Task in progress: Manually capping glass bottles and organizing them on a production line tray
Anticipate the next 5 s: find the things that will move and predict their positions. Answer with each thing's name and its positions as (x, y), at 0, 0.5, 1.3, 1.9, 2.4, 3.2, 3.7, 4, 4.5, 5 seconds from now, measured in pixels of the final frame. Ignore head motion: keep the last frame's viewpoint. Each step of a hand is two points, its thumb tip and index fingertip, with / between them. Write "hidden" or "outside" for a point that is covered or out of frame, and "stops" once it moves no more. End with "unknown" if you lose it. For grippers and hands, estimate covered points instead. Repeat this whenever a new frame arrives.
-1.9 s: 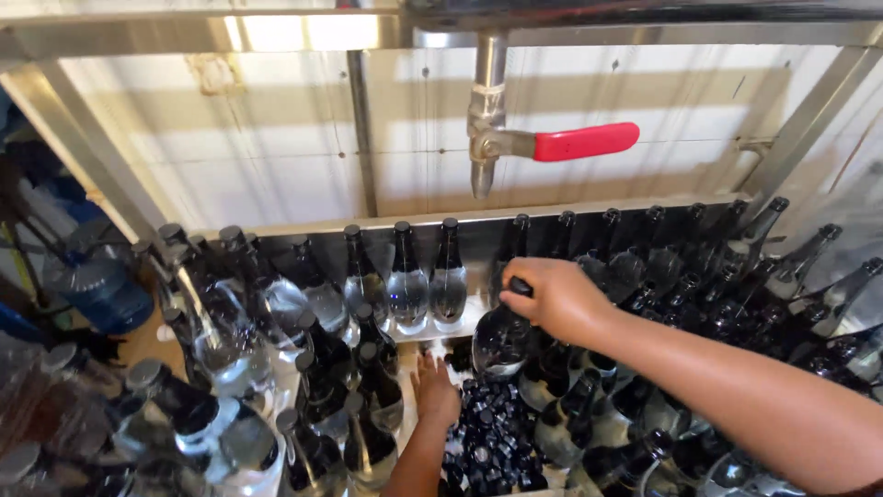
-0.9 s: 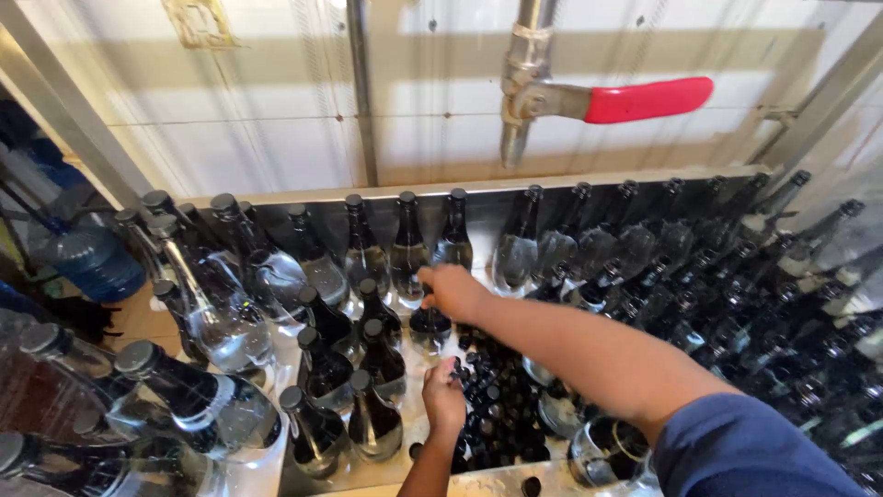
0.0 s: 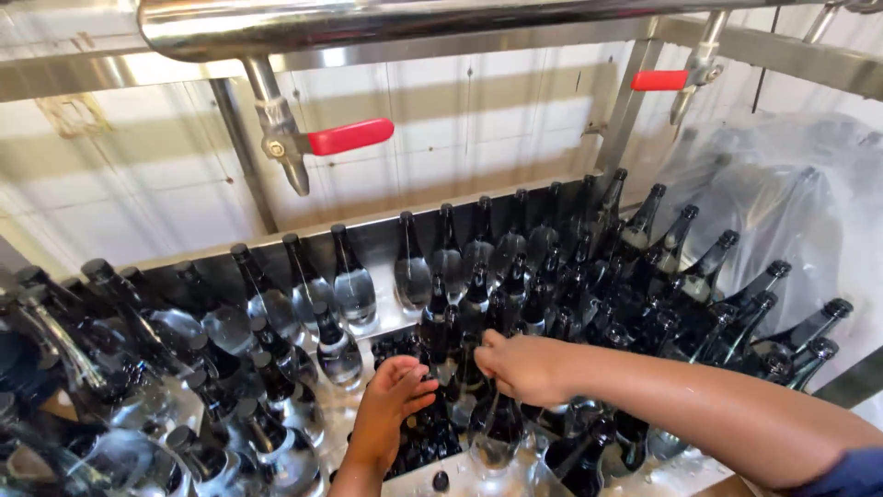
glass bottle: (497, 421) (468, 414) (393, 410) (404, 425) (352, 395) (334, 383) stops
black bottle cap: hidden hidden (483, 318) (411, 323) (360, 326) (336, 341) (323, 349) stops
black bottle cap: hidden hidden hidden hidden hidden (380, 437) (407, 397) (432, 379) hidden hidden
left hand: (418, 366)/(419, 367) (381, 430)/(409, 436) (319, 422)/(346, 414) (327, 454)/(339, 437) (357, 444)/(326, 425) (390, 441)/(382, 421) (409, 406)/(412, 385) (423, 411)/(430, 395) (461, 429)/(461, 418) (433, 419)/(436, 415)
right hand: (501, 383)/(501, 382) (482, 374)/(472, 361) (482, 338)/(509, 313) (493, 320)/(513, 332) (342, 344)/(349, 343) (324, 342)/(335, 306) (426, 412)/(408, 394) (435, 403)/(422, 365) (449, 343)/(471, 331) (459, 349)/(471, 352)

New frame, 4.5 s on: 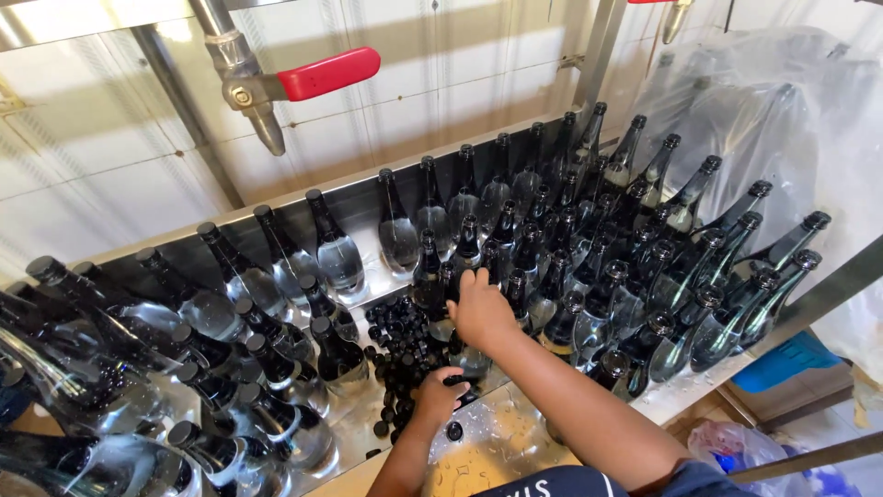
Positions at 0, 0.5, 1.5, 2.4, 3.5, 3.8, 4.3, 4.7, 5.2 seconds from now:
glass bottle: (469, 348) (468, 349) (381, 363) (395, 400) (338, 416) (340, 402) stops
black bottle cap: hidden hidden (453, 272) (480, 297) (311, 375) (317, 365) stops
left hand: (466, 382)/(465, 372) (437, 376)/(439, 372) (303, 390)/(332, 374) (373, 488)/(324, 440) (443, 401)/(446, 376) (438, 345)/(437, 322) (470, 357)/(446, 325) (464, 401)/(447, 356) (447, 397)/(437, 383)
right hand: (447, 301)/(467, 286) (457, 305)/(470, 307) (460, 286)/(478, 264) (474, 280)/(494, 315) (313, 394)/(312, 358) (433, 370)/(425, 348) (479, 270)/(469, 272) (451, 250)/(455, 235) (429, 282)/(439, 280)

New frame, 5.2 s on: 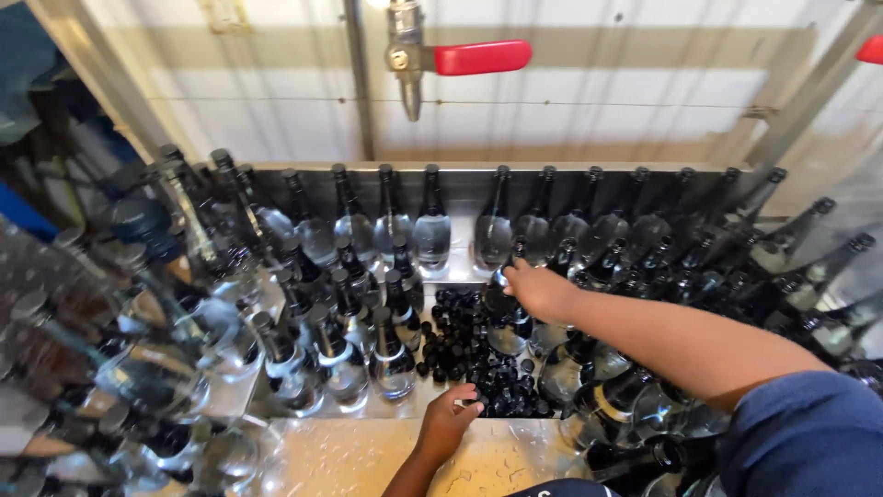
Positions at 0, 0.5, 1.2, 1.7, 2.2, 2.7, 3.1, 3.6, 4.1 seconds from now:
glass bottle: (508, 320) (516, 322) (488, 400) (461, 432) (368, 455) (333, 471) (213, 464) (219, 425) (219, 425)
black bottle cap: hidden hidden hidden (566, 355) (432, 377) (302, 399) (200, 416) (192, 387) (192, 387)
left hand: (480, 404)/(476, 387) (456, 389)/(464, 385) (393, 420)/(390, 394) (369, 429)/(391, 416) (301, 425)/(325, 425) outside (343, 476)/(350, 458) (373, 451)/(371, 434) (395, 408)/(398, 401)
right hand: (506, 290)/(517, 292) (509, 288)/(517, 290) (573, 281)/(560, 307) (553, 344)/(567, 308) (491, 408)/(505, 363) (411, 336)/(421, 353) (215, 416)/(239, 407) (453, 405)/(470, 391) (519, 256)/(533, 252)

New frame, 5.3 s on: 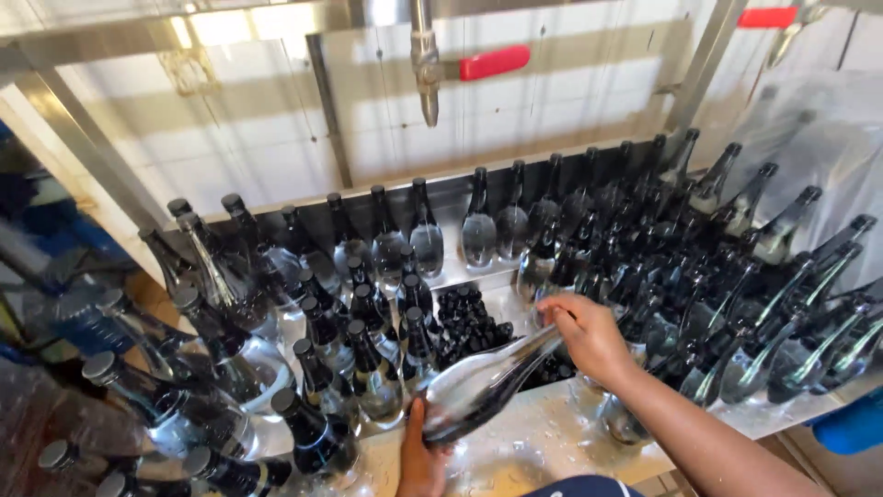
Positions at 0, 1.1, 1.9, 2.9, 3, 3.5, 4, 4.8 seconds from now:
glass bottle: (483, 382) (436, 419) outside hidden hidden hidden hidden hidden
glass bottle: (479, 228) (479, 228) (479, 228) (479, 228) (479, 228) (480, 221) (519, 248) (522, 301)
left hand: (418, 404)/(427, 399) (399, 459)/(364, 425) outside/(302, 438) (432, 354)/(420, 325) (439, 328)/(429, 304) (459, 300)/(444, 283) (429, 276)/(451, 290) (410, 315)/(407, 301)
right hand: (557, 309)/(539, 309) (534, 325)/(555, 346) outside/(289, 461) (476, 263)/(479, 257) (484, 213)/(488, 214) (471, 176)/(460, 155) (521, 160)/(501, 154) (648, 188)/(619, 215)

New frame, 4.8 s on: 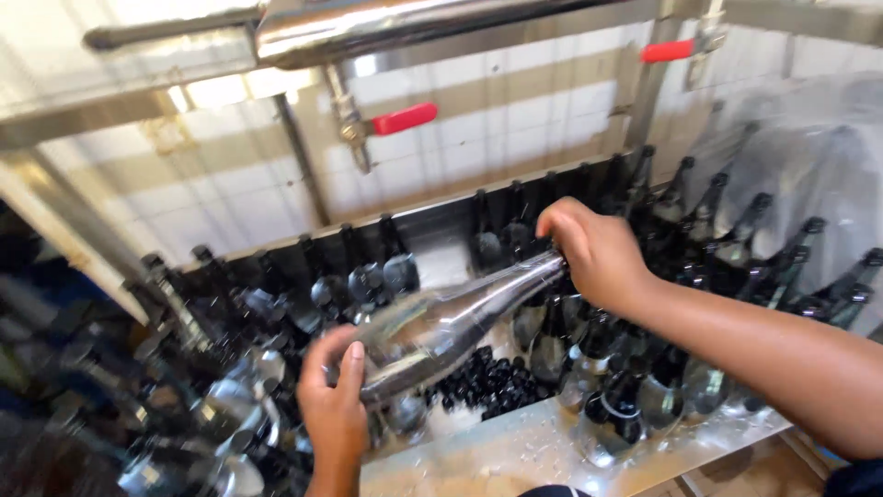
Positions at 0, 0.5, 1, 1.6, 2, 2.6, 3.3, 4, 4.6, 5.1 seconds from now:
glass bottle: (428, 331) (375, 360) (418, 407) (354, 464) (353, 487) hidden hidden hidden hidden hidden
glass bottle: hidden hidden hidden (602, 411) (602, 411) (617, 418) (547, 468) outside outside outside
black bottle cap: (560, 260) (509, 308) (430, 344) (343, 385) hidden hidden hidden hidden hidden hidden
black bottle cap: hidden hidden hidden hidden hidden hidden hidden hidden (493, 425) (401, 444)
left hand: (353, 349)/(353, 335) (330, 396)/(288, 343) outside/(382, 417) (341, 444)/(333, 375) (359, 460)/(356, 395) (500, 432)/(490, 384) (566, 409)/(551, 410) (494, 453)/(481, 429) (462, 439)/(466, 449) (376, 496)/outside
right hand: (561, 214)/(545, 239) (506, 285)/(502, 315) (479, 299)/(492, 270) (365, 395)/(366, 379) (446, 410)/(436, 406) (606, 361)/(618, 363) (557, 395)/(561, 386) (477, 424)/(489, 407) (488, 415)/(471, 412) outside

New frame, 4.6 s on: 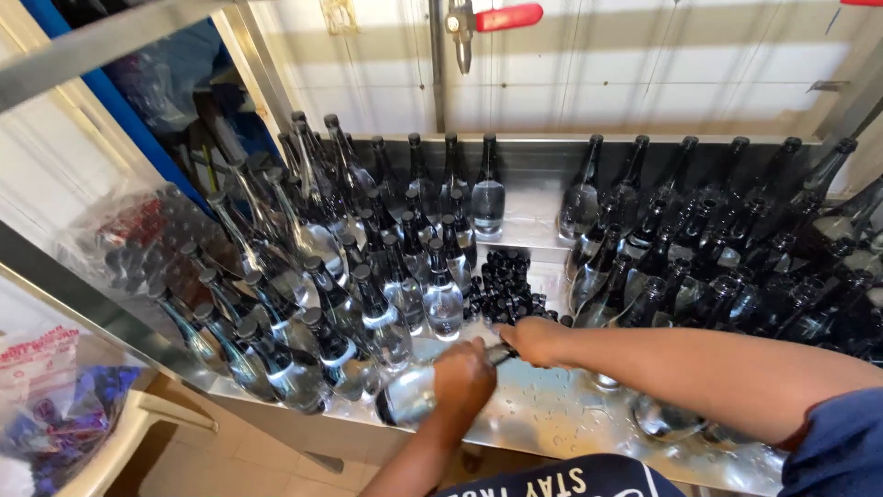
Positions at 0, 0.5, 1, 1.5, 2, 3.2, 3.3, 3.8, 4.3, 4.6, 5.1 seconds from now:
glass bottle: (421, 389) (387, 373) (389, 379) (389, 379) hidden hidden hidden hidden hidden hidden hidden
glass bottle: hidden hidden hidden (695, 437) (664, 419) (508, 328) (514, 340) (505, 303) (485, 319) (486, 306) (440, 331)
black bottle cap: (509, 349) (427, 325) (348, 303) (348, 303) hidden hidden hidden hidden hidden hidden hidden
black bottle cap: hidden hidden hidden hidden hidden (682, 325) (682, 319) (682, 285) (562, 247) (505, 229) (432, 263)
left hand: (479, 348)/(480, 358) (394, 351)/(372, 351) (414, 347)/(402, 320) (400, 385)/(392, 372) (398, 339)/(400, 334) (447, 301)/(456, 300) (460, 301)/(472, 311) (435, 280)/(445, 279) (437, 349)/(433, 368) (425, 339)/(422, 279) (436, 339)/(428, 264)
right hand: (506, 336)/(495, 331) (417, 433)/(419, 392) (464, 327)/(467, 339) (506, 337)/(493, 332) (665, 327)/(677, 330) (676, 331)/(647, 308) (694, 363)/(674, 330) (703, 263)/(681, 276) (627, 180)/(604, 228) (489, 228)/(488, 229) (424, 273)/(425, 250)

